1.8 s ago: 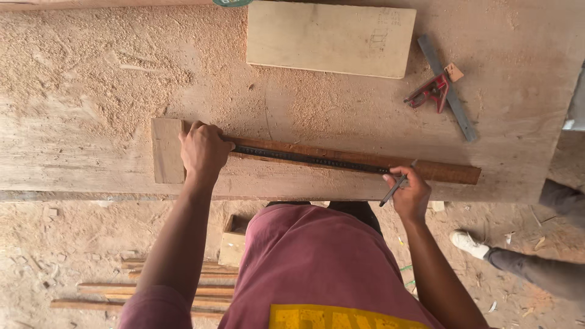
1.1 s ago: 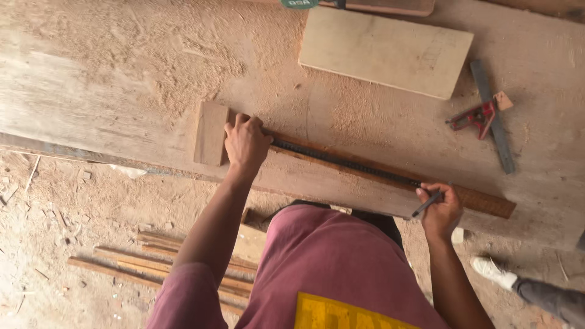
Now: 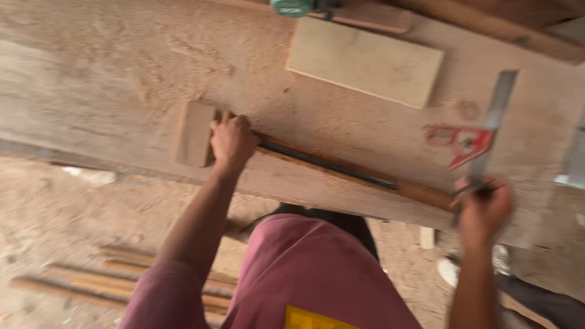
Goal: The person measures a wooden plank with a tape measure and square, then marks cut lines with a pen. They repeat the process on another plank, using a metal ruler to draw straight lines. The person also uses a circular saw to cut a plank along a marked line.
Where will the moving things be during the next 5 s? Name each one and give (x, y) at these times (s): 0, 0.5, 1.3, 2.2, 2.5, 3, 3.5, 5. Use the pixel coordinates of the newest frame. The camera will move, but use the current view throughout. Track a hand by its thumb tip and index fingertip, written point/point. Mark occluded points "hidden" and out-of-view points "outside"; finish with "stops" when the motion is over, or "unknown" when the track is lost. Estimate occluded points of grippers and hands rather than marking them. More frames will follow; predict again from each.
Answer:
short brown wooden plank: (352, 172) (358, 177) (356, 174) (355, 174) (356, 174) (356, 177) (356, 178) (365, 180)
orange tape measure: (243, 139) (244, 140) (246, 140) (248, 141) (248, 141) (247, 143) (247, 143) (164, 153)
red combination square with steel ruler: (479, 142) (351, 203) (304, 211) (293, 194) (295, 181) (297, 179) (292, 178) (292, 171)
gray pen: (473, 190) (378, 243) (320, 245) (303, 225) (305, 208) (294, 196) (285, 193) (281, 184)
left hand: (253, 140)/(248, 125) (257, 137)/(244, 120) (255, 133)/(248, 125) (257, 133)/(252, 129) (257, 133)/(252, 130) (253, 138)/(248, 134) (255, 140)/(247, 133) (175, 136)/(179, 136)
right hand: (461, 182)/(475, 177) (361, 231)/(363, 231) (310, 231)/(305, 231) (294, 211)/(289, 212) (294, 196)/(290, 195) (295, 193)/(306, 188) (287, 191)/(298, 187) (285, 187)/(297, 182)

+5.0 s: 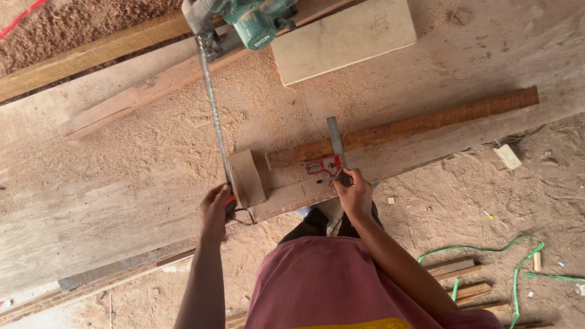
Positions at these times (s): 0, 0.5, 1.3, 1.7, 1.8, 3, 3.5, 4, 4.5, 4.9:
orange tape measure: (229, 205) (234, 189) (224, 180) stops
gray pen: (333, 179) (333, 178) (332, 179) (334, 181) (334, 181) (373, 147) (373, 146) (371, 149) (373, 159) (363, 139)
left hand: (228, 189)/(231, 188) (228, 170)/(237, 167) (322, 189)/(323, 150) (328, 159)/(328, 157) (327, 158)/(329, 158) (324, 162)/(335, 153) (323, 158)/(332, 155) (322, 160)/(331, 156) (323, 161)/(336, 148) (324, 162)/(337, 151)
right hand: (338, 179)/(345, 169) (339, 177)/(345, 169) (336, 180)/(345, 173) (338, 180)/(345, 173) (339, 180)/(345, 173) (351, 139)/(353, 139) (350, 139)/(354, 145) (348, 141)/(352, 145) (349, 156)/(356, 159) (346, 150)/(352, 154)

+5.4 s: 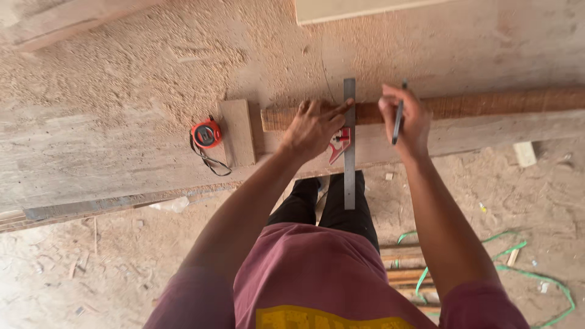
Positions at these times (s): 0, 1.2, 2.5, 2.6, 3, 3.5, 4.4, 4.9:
short brown wooden plank: (439, 108) (434, 91) (373, 99) (370, 99) (376, 90) (361, 96) (350, 99) (344, 103)
red combination square with steel ruler: (346, 142) (169, 104) (174, 101) stops
gray pen: (399, 114) (467, 89) outside outside outside outside (548, 64) (539, 72)
left hand: (332, 126)/(341, 120) (178, 97)/(158, 109) (334, 120)/(326, 101) (321, 116)/(321, 103) (314, 107)/(314, 92) (304, 99)/(304, 96) (297, 97)/(293, 97) (299, 89)/(290, 98)
right hand: (387, 99)/(387, 91) (443, 104)/(437, 78) (570, 94)/outside (572, 91)/(579, 41) (572, 77)/(575, 36) (552, 84)/(543, 59) (529, 95)/(515, 54) (522, 97)/(504, 67)

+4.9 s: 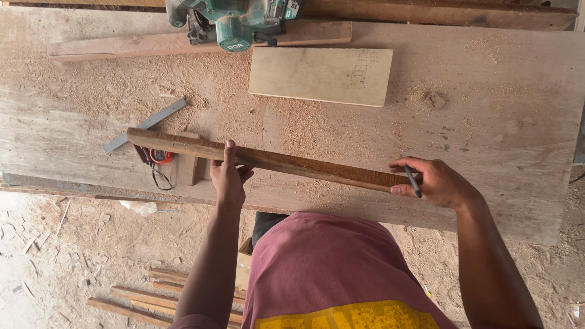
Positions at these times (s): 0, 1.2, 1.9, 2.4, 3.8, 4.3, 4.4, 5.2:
short brown wooden plank: (279, 163) (305, 158) (140, 113) (107, 84) stops
gray pen: (411, 179) (408, 177) (366, 197) hidden (291, 165) outside outside (257, 9)
long brown wooden plank: outside outside outside outside (188, 12) (188, 8) (190, 8) outside
teal cordless circular saw: (236, 15) (236, 15) (236, 15) (236, 15) (236, 15) outside outside (237, 2)
left hand: (229, 144)/(229, 147) (254, 151)/(265, 148) (111, 91)/(127, 95) (112, 73)/(128, 102) (178, 6)/outside outside (181, 6)/outside outside
right hand: (393, 194)/(394, 168) (387, 184)/(397, 159) (349, 185)/(358, 167) (301, 169)/(321, 160) (282, 154)/(307, 143) (244, 10)/outside (242, 7)/outside (239, 23)/outside

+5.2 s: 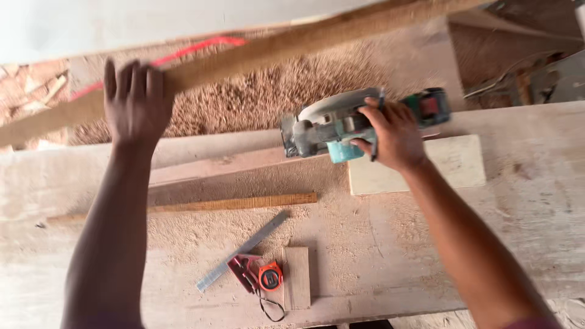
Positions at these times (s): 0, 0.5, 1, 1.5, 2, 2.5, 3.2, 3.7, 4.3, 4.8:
gray pen: (377, 128) (366, 108) (357, 89) (354, 70) (350, 60) (346, 63) (366, 107) (324, 140) (312, 150) (549, 271)
long brown wooden plank: (197, 73) (227, 193) (345, 317) (333, 304) (307, 311) outside outside outside outside outside
teal cordless circular saw: (358, 125) (343, 105) (352, 111) (347, 101) (337, 91) (344, 95) (344, 131) (311, 161) (303, 165) (309, 165)
left hand: (168, 76)/(157, 77) (157, 239)/(162, 213) outside outside outside outside outside outside outside outside
right hand: (352, 139)/(365, 111) (344, 118)/(351, 89) (339, 113)/(345, 87) (337, 96)/(337, 67) (341, 83)/(332, 50) (341, 83)/(340, 54) (353, 129)/(353, 102) (313, 164)/(313, 133) (298, 174)/(303, 142) (478, 263)/(530, 209)

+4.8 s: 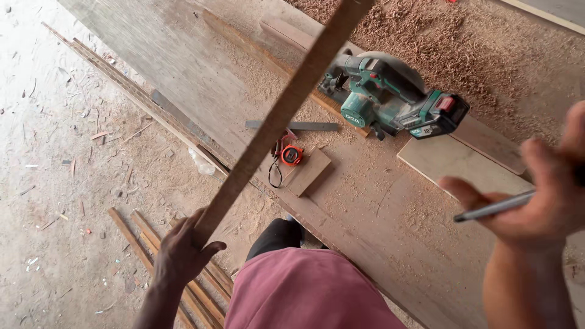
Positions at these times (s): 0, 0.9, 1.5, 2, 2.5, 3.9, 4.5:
gray pen: (501, 207) (423, 263) (433, 248) (429, 240) (434, 242) (417, 242) (412, 234)
long brown wooden plank: (233, 186) (289, 183) (326, 155) (326, 157) (325, 162) (317, 150) (312, 150)
left hand: (228, 246)/(207, 207) (280, 195)/(282, 168) (314, 165)/(331, 141) (320, 167)/(329, 144) (314, 171)/(324, 153) (239, 276)/(277, 264) (302, 170)/(282, 139)
right hand: (452, 181)/(532, 135) (395, 260)/(423, 240) (413, 241)/(440, 232) (417, 238)/(435, 218) (409, 230)/(426, 215) (397, 221)/(418, 216) (394, 235)/(412, 212)

